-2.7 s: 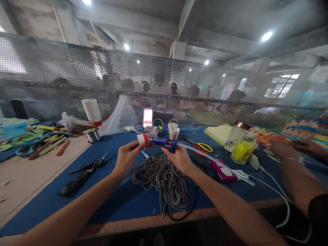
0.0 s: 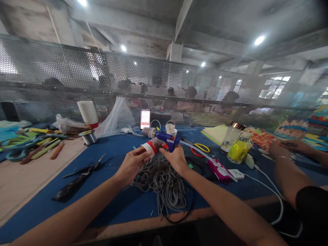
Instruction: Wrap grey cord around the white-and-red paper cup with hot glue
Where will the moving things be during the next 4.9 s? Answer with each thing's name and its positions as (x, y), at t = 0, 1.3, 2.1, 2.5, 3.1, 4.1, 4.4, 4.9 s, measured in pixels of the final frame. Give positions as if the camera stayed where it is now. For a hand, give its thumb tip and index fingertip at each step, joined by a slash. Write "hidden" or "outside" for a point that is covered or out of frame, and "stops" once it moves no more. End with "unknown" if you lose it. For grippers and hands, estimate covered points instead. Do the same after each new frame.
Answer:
white-and-red paper cup: (152, 148) (153, 151) (156, 155) stops
left hand: (152, 152)/(153, 147) (151, 153)/(153, 150) (155, 157)/(157, 155) stops

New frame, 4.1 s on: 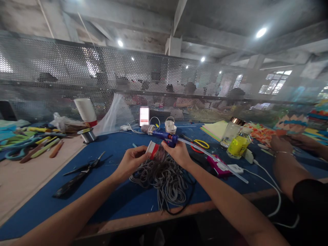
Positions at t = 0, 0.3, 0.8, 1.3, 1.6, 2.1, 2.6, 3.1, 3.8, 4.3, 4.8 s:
blue hot glue gun: (168, 138) (167, 138) (168, 138) (166, 138) (166, 138) (165, 138) (165, 138) (165, 138) (170, 133) stops
right hand: (163, 143)/(163, 143) (164, 142)/(164, 142) (163, 143)/(163, 143) (163, 143)/(163, 144) (163, 143)/(163, 143) (163, 144)/(163, 144) (163, 144)/(163, 146) (163, 144)/(163, 146) (165, 141)/(165, 144) (165, 139)/(164, 138) (165, 140)/(165, 135)

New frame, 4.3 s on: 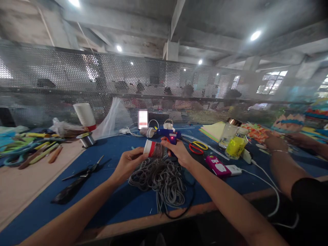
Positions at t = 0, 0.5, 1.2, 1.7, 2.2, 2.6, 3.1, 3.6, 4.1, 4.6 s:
white-and-red paper cup: (154, 150) (154, 150) (153, 150) (151, 151) (148, 145) (149, 146) (146, 144) (140, 140) stops
blue hot glue gun: (170, 135) (171, 135) (170, 135) (167, 137) (169, 136) (167, 139) (168, 138) (162, 144) stops
left hand: (149, 155)/(153, 151) (149, 155)/(153, 150) (147, 152)/(152, 149) (146, 151)/(148, 151) (143, 148)/(145, 146) (144, 149)/(145, 147) (142, 147)/(143, 145) (140, 145)/(141, 143) stops
right hand: (163, 141)/(162, 140) (163, 142)/(163, 138) (162, 142)/(163, 138) (159, 146)/(160, 142) (161, 144)/(163, 144) (160, 146)/(163, 145) (163, 145)/(163, 145) (158, 148)/(160, 153) (157, 150)/(162, 153) (157, 151)/(162, 151)

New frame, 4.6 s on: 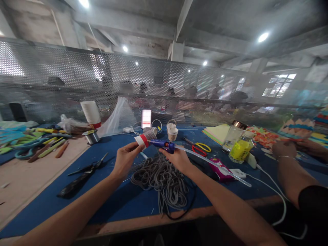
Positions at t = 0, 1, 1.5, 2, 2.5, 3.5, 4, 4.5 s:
white-and-red paper cup: (145, 139) (145, 140) (145, 141) (146, 142) (146, 142) (152, 145) (152, 145) (155, 150)
blue hot glue gun: (165, 146) (164, 145) (165, 145) (165, 145) (165, 144) (170, 139) (169, 140) (175, 136)
left hand: (145, 146)/(145, 142) (145, 146)/(146, 142) (146, 147)/(146, 143) (147, 148)/(147, 144) (148, 149)/(148, 145) (148, 147)/(149, 146) (146, 147)/(148, 146) (151, 152)/(153, 150)
right hand: (160, 150)/(165, 151) (161, 150)/(165, 151) (161, 150)/(164, 151) (162, 149)/(165, 151) (162, 149)/(165, 149) (160, 147)/(165, 147) (162, 148)/(164, 148) (171, 142)/(170, 138)

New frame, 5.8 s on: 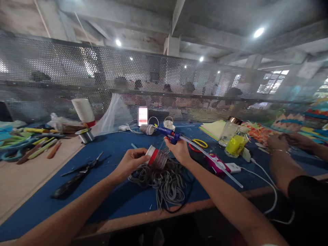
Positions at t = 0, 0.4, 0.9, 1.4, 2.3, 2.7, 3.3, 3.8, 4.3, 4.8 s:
white-and-red paper cup: (156, 158) (155, 157) (156, 157) (155, 156) (155, 155) (156, 150) (151, 143) (151, 149) (152, 152) (149, 146)
left hand: (151, 157)/(153, 158) (151, 157)/(152, 158) (150, 157)/(152, 159) (150, 156)/(150, 158) (147, 154)/(151, 152) (149, 153)/(150, 155) (147, 149)/(149, 145) (145, 149)/(147, 151) (146, 149)/(148, 153) (145, 147)/(148, 146)
right hand: (166, 139)/(166, 138) (166, 139)/(165, 139) (165, 140)/(164, 139) (165, 141)/(163, 140) (162, 144)/(162, 143) (163, 140)/(162, 139) (161, 141)/(161, 142) (164, 139)/(162, 137) (161, 144)/(160, 140) (162, 143)/(162, 140)

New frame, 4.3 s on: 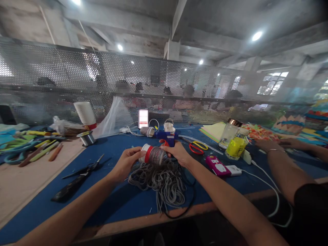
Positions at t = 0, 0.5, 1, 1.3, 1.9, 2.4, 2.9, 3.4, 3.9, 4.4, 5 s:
white-and-red paper cup: (152, 154) (149, 149) (140, 141) stops
blue hot glue gun: (168, 137) (169, 136) (165, 141) (161, 146) stops
left hand: (146, 152)/(148, 155) (145, 149)/(148, 149) (138, 144)/(140, 141) (139, 144)/(141, 142) (139, 144)/(141, 142) (139, 143)/(140, 142) (140, 144)/(141, 143) (139, 144)/(141, 142) (140, 144)/(142, 142) stops
right hand: (162, 147)/(161, 143) (163, 145)/(162, 143) (160, 147)/(159, 149) (157, 151)/(160, 156) (156, 152)/(160, 154) (157, 152)/(160, 152) stops

